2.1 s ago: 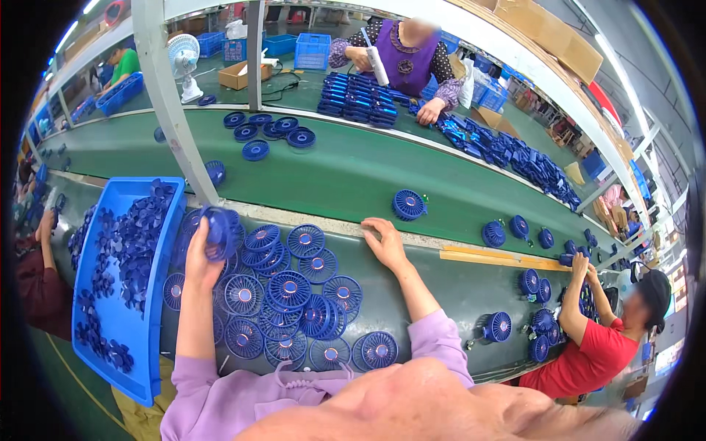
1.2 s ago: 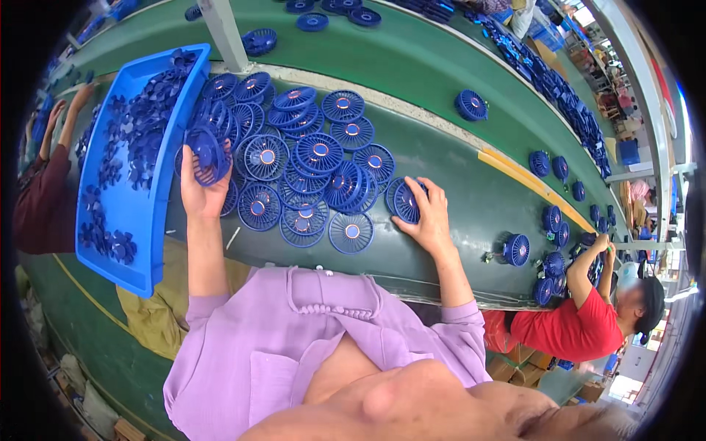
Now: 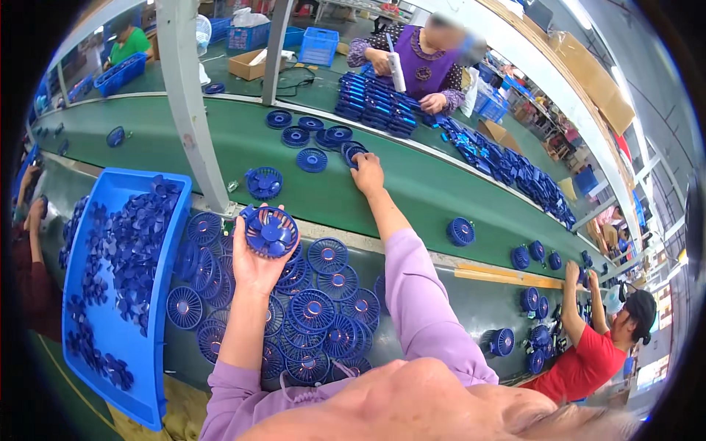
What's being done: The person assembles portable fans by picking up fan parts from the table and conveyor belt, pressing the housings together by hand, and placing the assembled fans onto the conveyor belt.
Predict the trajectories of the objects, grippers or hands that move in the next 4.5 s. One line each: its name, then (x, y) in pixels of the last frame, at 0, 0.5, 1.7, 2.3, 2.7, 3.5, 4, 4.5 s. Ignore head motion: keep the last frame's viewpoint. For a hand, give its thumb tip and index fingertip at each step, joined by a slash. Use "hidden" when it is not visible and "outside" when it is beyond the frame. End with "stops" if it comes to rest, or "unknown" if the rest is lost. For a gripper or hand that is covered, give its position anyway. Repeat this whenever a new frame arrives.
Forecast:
blue fan housing with blades: (270, 232) (276, 256) (246, 259) (442, 220) (471, 224) stops
round blue fan grille: (354, 153) (293, 238) (255, 244) (441, 220) (472, 223) stops
blue fan housing with blades: (264, 182) (264, 182) (264, 182) (264, 182) (327, 199) (300, 202) stops
stack of blue fan grilles: (334, 137) (334, 137) (334, 137) (334, 137) (334, 137) (334, 137) (408, 161) (403, 148)
left hand: (236, 218)/(260, 206) (256, 213)/(276, 208) (251, 226)/(251, 206) (308, 237)/(305, 214) (307, 201)/(298, 183) (279, 190)/(280, 188) stops
right hand: (346, 170)/(352, 157) (300, 219)/(296, 195) (265, 235)/(265, 198) (420, 222)/(441, 208) (410, 222)/(414, 212) (405, 222)/(411, 210) (385, 166)/(404, 144) (385, 151)/(399, 138)

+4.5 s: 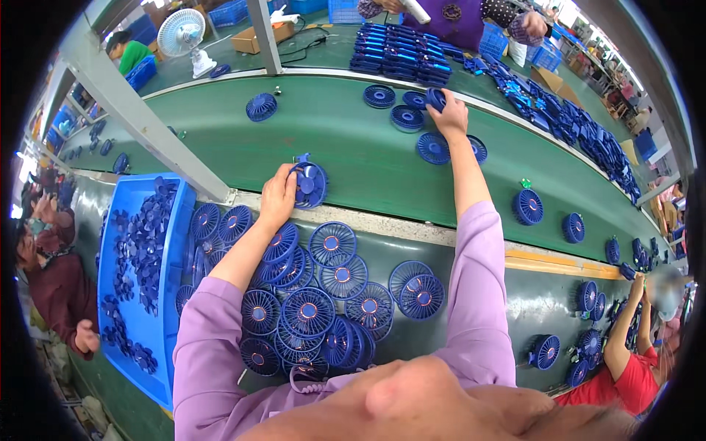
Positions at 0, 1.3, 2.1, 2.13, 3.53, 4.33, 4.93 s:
blue fan housing with blades: (308, 184) (295, 180) (289, 176) (291, 176) hidden (299, 169) (307, 205)
stack of blue fan grilles: (436, 101) (436, 117) (520, 157) (522, 158) (506, 163) (453, 322) (472, 323)
round blue fan grille: hidden hidden hidden hidden hidden (457, 311) (480, 288)
left hand: (293, 173)/(295, 168) (283, 170)/(284, 162) (279, 165)/(280, 158) (280, 165)/(281, 158) (281, 166)/(283, 159) (289, 159)/(289, 151) (300, 178)/(304, 176)
right hand: (425, 107)/(441, 89) (405, 130)/(430, 100) (488, 163)/(522, 143) (488, 163)/(522, 143) (479, 178)/(516, 150) (441, 335)/(457, 292) (489, 283)/(479, 273)

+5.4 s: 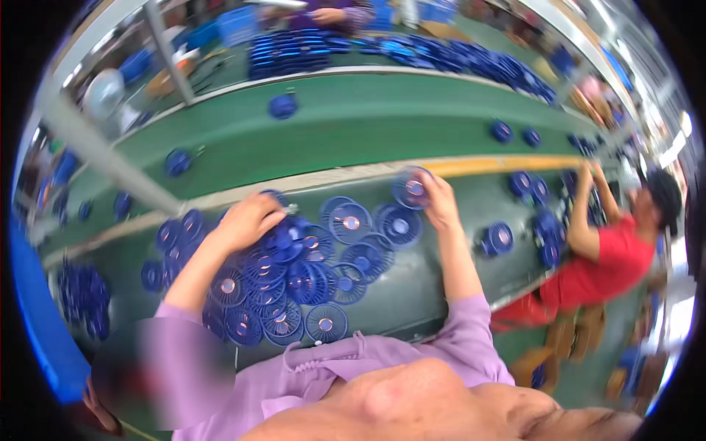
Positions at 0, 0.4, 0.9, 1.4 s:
round blue fan grille: (413, 189) (420, 193) (410, 193) (319, 195)
blue fan housing with blades: (282, 106) (282, 106) (276, 105) (164, 256)
left hand: (276, 216)/(273, 210) (300, 120)/(276, 100) (295, 113)/(280, 109) (243, 184)/(267, 173)
right hand: (418, 172)/(407, 171) (422, 187)/(426, 172) (394, 210)/(404, 173) (310, 225)/(307, 165)

